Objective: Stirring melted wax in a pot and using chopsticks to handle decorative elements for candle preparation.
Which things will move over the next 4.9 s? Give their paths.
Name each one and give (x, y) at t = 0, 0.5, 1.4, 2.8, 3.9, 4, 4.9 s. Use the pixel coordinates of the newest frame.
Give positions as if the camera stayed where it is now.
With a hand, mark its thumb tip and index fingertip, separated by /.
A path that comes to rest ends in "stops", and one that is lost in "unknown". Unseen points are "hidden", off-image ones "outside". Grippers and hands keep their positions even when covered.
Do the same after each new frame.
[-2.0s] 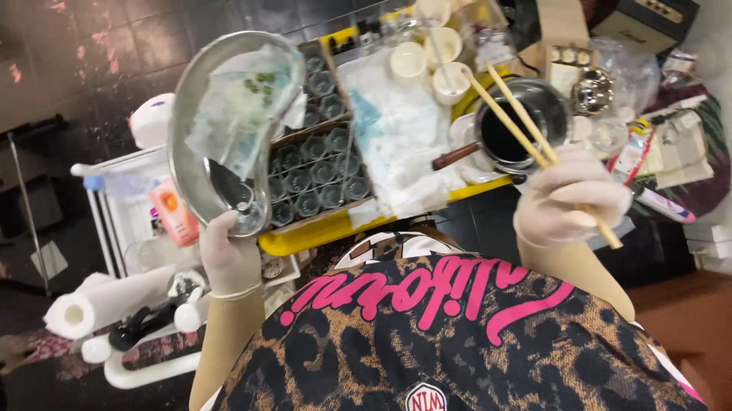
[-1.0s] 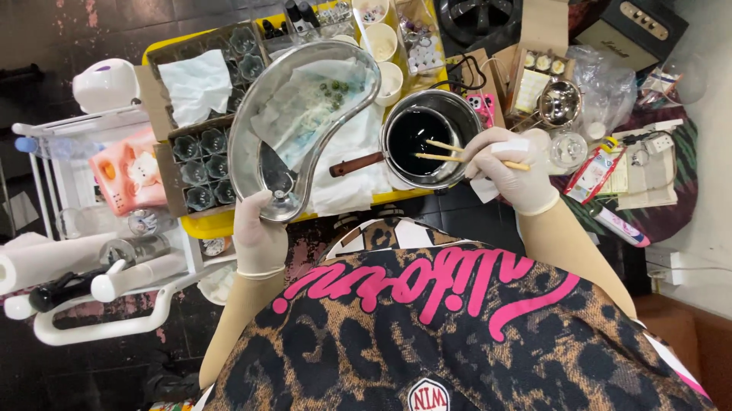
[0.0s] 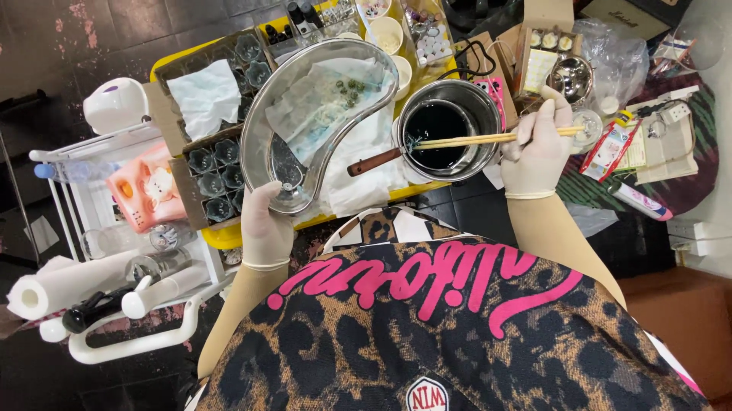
pair of wooden chopsticks: (499, 137) (511, 135) (480, 130) (516, 121) (532, 115) (521, 120) (528, 117)
right hand: (552, 103)/(544, 90) (584, 102)/(560, 93) (483, 123)/(479, 143) (575, 82)/(561, 69) (602, 77)/(589, 61) (584, 82)/(572, 69) (595, 80)/(584, 66)

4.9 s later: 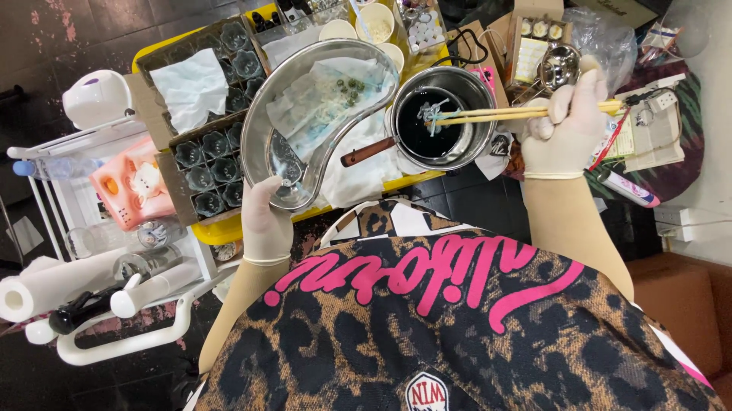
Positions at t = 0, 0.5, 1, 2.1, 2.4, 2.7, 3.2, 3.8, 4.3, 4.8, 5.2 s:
steel kidney-shaped tray lined with tissue: (308, 116) (309, 118) (309, 119) (345, 119) (358, 125) (368, 130) (369, 134) (374, 139) stops
pair of wooden chopsticks: (530, 112) (523, 115) (531, 109) (552, 89) (483, 104) (455, 115) (500, 122) (496, 124) (490, 113) (489, 113) (512, 105)
clump of blue wax-coated wicks with metal tabs: (432, 116) (429, 119) (431, 112) (418, 108) (366, 124) (355, 141) (366, 141) (370, 145) stops
left hand: (275, 180)/(271, 147) (275, 180)/(271, 144) (273, 178)/(272, 147) (297, 175)/(293, 135) (305, 183)/(301, 149) (313, 188)/(311, 156) (317, 189)/(315, 157) (320, 190)/(319, 161) stops
right hand: (597, 74)/(586, 60) (589, 77)/(576, 63) (604, 71)/(590, 56) (663, 35)/(642, 12) (567, 46)/(541, 29) (522, 57)/(496, 51) (568, 74)/(538, 63) (549, 67)/(530, 56) (539, 47)/(521, 36) (541, 50)/(527, 42) (580, 41)/(564, 36)

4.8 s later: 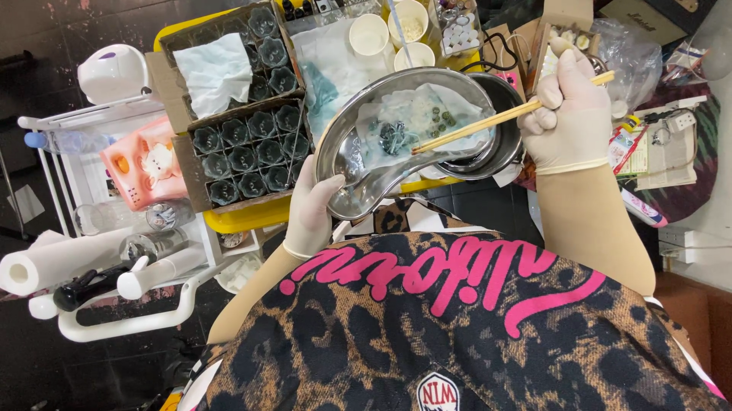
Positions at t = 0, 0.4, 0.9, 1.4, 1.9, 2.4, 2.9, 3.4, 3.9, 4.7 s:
pair of wooden chopsticks: (514, 113) (539, 107) (540, 106) (540, 109) (556, 127) (555, 122) (545, 152) (515, 152) (506, 157) (514, 132)
right hand: (574, 53)/(559, 44) (616, 46)/(599, 40) (621, 46)/(602, 34) (617, 53)/(597, 41) (620, 95)/(594, 89) (640, 85)/(617, 84) (645, 165)/(593, 141) (600, 146)/(549, 155) (593, 147)/(538, 155) (611, 98)/(578, 91)

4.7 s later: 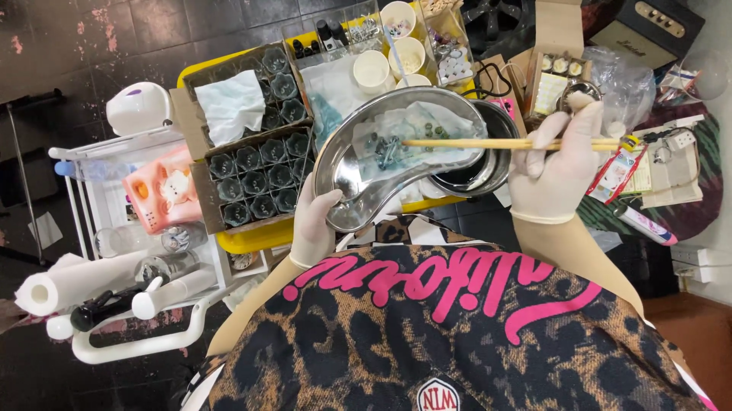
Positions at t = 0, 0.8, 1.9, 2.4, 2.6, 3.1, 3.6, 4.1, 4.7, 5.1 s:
pair of wooden chopsticks: (511, 144) (550, 152) (504, 157) (501, 147) (503, 145) (574, 140) (573, 147) (512, 163) (485, 166) (516, 161)
right hand: (603, 110)/(570, 104) (641, 123)/(595, 120) (556, 137)/(530, 131) (574, 102)/(549, 98) (578, 102)/(555, 96) (663, 107)/(629, 107) (654, 113)/(617, 114) (595, 156)/(540, 154) (543, 154)/(494, 156) (599, 141)/(554, 142)

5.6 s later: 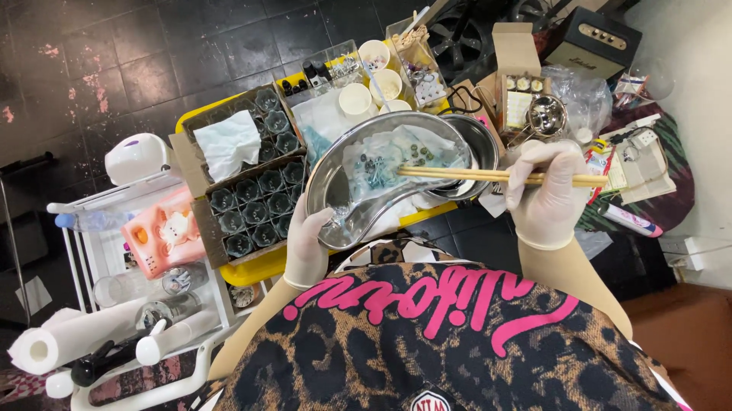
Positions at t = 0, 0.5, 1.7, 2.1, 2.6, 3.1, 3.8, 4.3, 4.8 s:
pair of wooden chopsticks: (503, 176) (471, 172) (509, 160) (516, 156) (517, 151) (514, 146) (517, 159) (540, 166) (505, 177)
right hand: (573, 162)/(532, 165) (525, 152)/(492, 152) (585, 134)/(543, 137) (599, 132)/(556, 132) (597, 125)/(550, 128) (591, 123)/(547, 127) (592, 148)/(551, 144) (620, 150)/(577, 153) (535, 175)/(504, 170)

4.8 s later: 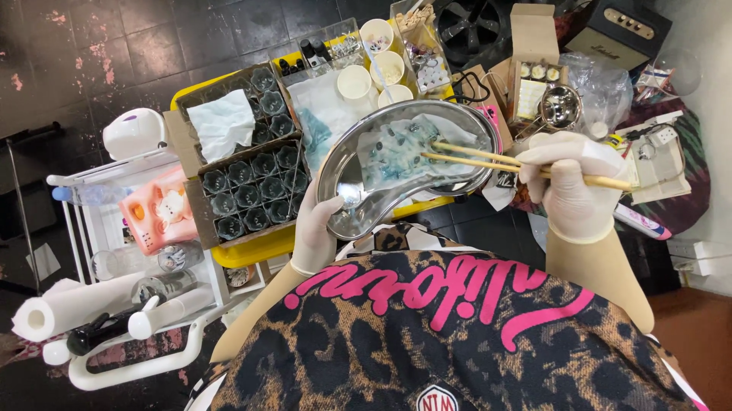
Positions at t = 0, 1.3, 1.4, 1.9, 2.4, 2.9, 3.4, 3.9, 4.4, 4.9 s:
steel kidney-shaped tray lined with tissue: (391, 160) (394, 158) (395, 159) (396, 160) (370, 151) (339, 140) stops
pair of wooden chopsticks: (530, 168) (479, 182) (466, 182) (471, 179) (567, 169) (510, 166) (486, 157) (494, 154) (528, 142) (523, 146)
left hand: (338, 202)/(339, 162) (340, 201)/(341, 166) (342, 200)/(342, 164) (344, 201)/(345, 160) (322, 196)/(320, 162) (298, 190)/(295, 155) (301, 190)/(300, 157) stops
right hand: (563, 166)/(528, 161) (525, 183)/(489, 180) (503, 181)/(472, 180) (518, 164)/(493, 154) (652, 184)/(600, 157) (501, 169)/(499, 176) (491, 140)/(472, 150) (541, 120)/(528, 106) (594, 108)/(577, 95) (586, 114)/(567, 100)

